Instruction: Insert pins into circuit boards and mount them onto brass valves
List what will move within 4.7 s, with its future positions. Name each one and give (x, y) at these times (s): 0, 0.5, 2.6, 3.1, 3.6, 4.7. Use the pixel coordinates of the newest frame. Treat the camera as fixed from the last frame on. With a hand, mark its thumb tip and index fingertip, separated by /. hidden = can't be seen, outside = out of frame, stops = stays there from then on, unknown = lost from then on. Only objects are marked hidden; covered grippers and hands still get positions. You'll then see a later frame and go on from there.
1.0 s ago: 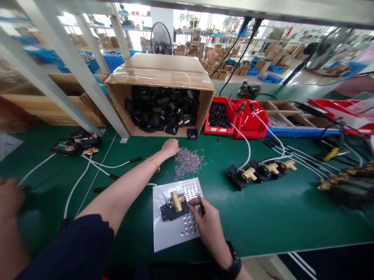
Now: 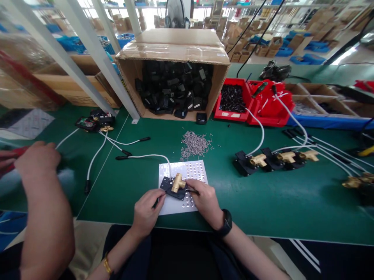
black tweezers: (192, 191) (189, 196) hidden hidden hidden (206, 181)
black actuator with brass valve and white cable: (175, 187) (174, 186) (252, 155) stops
black actuator with brass valve and white cable: (104, 121) (104, 121) (104, 121) (99, 117) (156, 168) (174, 200)
left hand: (163, 196)/(166, 195) (167, 192)/(164, 195) (164, 130)/(163, 134) (111, 116)/(101, 117) (160, 172)/(145, 159) (174, 213)/(184, 178)
right hand: (194, 190)/(184, 184) (179, 203)/(185, 175) unknown

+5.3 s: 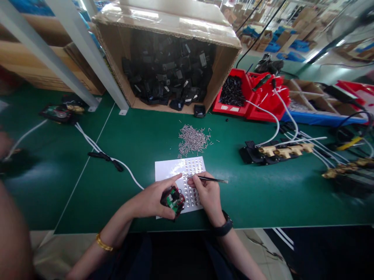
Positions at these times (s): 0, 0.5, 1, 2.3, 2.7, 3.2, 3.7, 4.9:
black tweezers: (209, 180) (209, 174) (200, 175) (199, 176) (201, 175) (214, 148) (224, 127) hidden
black actuator with brass valve and white cable: (173, 201) (169, 172) (171, 171) (171, 171) (171, 170) (172, 167) (170, 169) (186, 172)
black plastic cover: (199, 111) (199, 111) (199, 111) (199, 111) (199, 111) (199, 111) (212, 134) (200, 171)
left hand: (177, 216)/(183, 176) (177, 188)/(166, 161) (180, 185)/(168, 160) (179, 185)/(169, 159) (180, 182)/(167, 157) (173, 177)/(173, 168) (176, 180)/(167, 156) (187, 182)/(185, 160)
right hand: (194, 175)/(194, 178) (204, 171)/(202, 173) (192, 172)/(192, 173) (191, 171)/(191, 173) (190, 171)/(191, 171) (214, 126)/(208, 123) (215, 132)/(217, 136) (201, 165)/(194, 160)

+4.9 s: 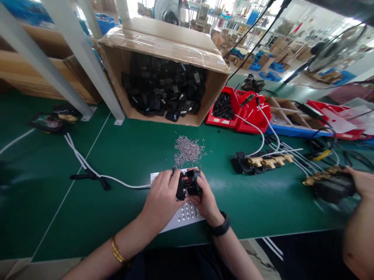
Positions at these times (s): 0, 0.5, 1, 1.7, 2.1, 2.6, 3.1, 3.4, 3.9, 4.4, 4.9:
black tweezers: hidden hidden (190, 180) (179, 220) (213, 144) (200, 175) (196, 193) (188, 201) (191, 201) (192, 205) (220, 155)
black actuator with brass valve and white cable: (183, 185) (178, 181) (173, 180) (169, 198) (171, 202) (171, 202) (172, 203) (172, 205) stops
black plastic cover: (196, 183) (182, 181) (173, 181) hidden hidden hidden hidden hidden hidden hidden hidden
left hand: (184, 195)/(182, 173) (182, 193)/(179, 170) (173, 167)/(172, 162) (166, 147)/(167, 149) (177, 146)/(178, 147) (148, 170)/(145, 170) (160, 202)/(161, 204) (160, 207)/(162, 210) (160, 211)/(163, 212) (159, 216)/(164, 216) (136, 164)/(138, 165)
right hand: (197, 177)/(190, 172) (180, 184)/(182, 168) (174, 187)/(173, 180) (191, 209)/(176, 199) (212, 152)/(212, 151) (195, 177)/(193, 179) (189, 196)/(188, 197) (191, 200)/(184, 199) (192, 202)/(184, 198) (191, 204)/(184, 197) (213, 159)/(215, 155)

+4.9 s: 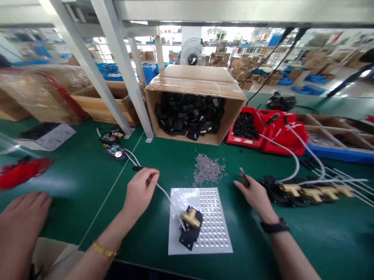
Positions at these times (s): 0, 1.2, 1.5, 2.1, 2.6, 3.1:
black tweezers: (244, 177) (227, 166) (228, 165) (220, 244) (193, 270) (186, 263)
black actuator with brass valve and white cable: (191, 226) (191, 226) (190, 222) (188, 226) (187, 228) (184, 230)
left hand: (162, 175)/(164, 177) (168, 201)/(165, 204) (185, 197)/(181, 199) (188, 205)/(186, 204) (188, 207)/(189, 208) (183, 209)/(185, 213)
right hand: (235, 181)/(238, 176) (228, 171)/(229, 172) (232, 172)/(231, 171) (206, 241)/(204, 243) (197, 257)/(190, 255) (195, 253)/(189, 256)

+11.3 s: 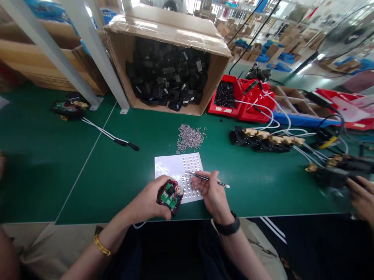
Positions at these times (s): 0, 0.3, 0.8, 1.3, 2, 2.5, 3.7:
black tweezers: (208, 180) (207, 176) (205, 174) (204, 175) (193, 177) stops
black actuator with brass valve and short white cable: (170, 196) (176, 198) (175, 198) (170, 188) (167, 176) stops
left hand: (172, 219)/(175, 189) (179, 226)/(185, 178) (176, 224)/(182, 172) (177, 209)/(176, 175) (175, 189)/(165, 166) (176, 188)/(165, 165) (177, 186)/(166, 163)
right hand: (212, 172)/(198, 174) (194, 170)/(194, 172) (193, 171)/(193, 175) (193, 172)/(196, 174) (185, 174)/(186, 176) stops

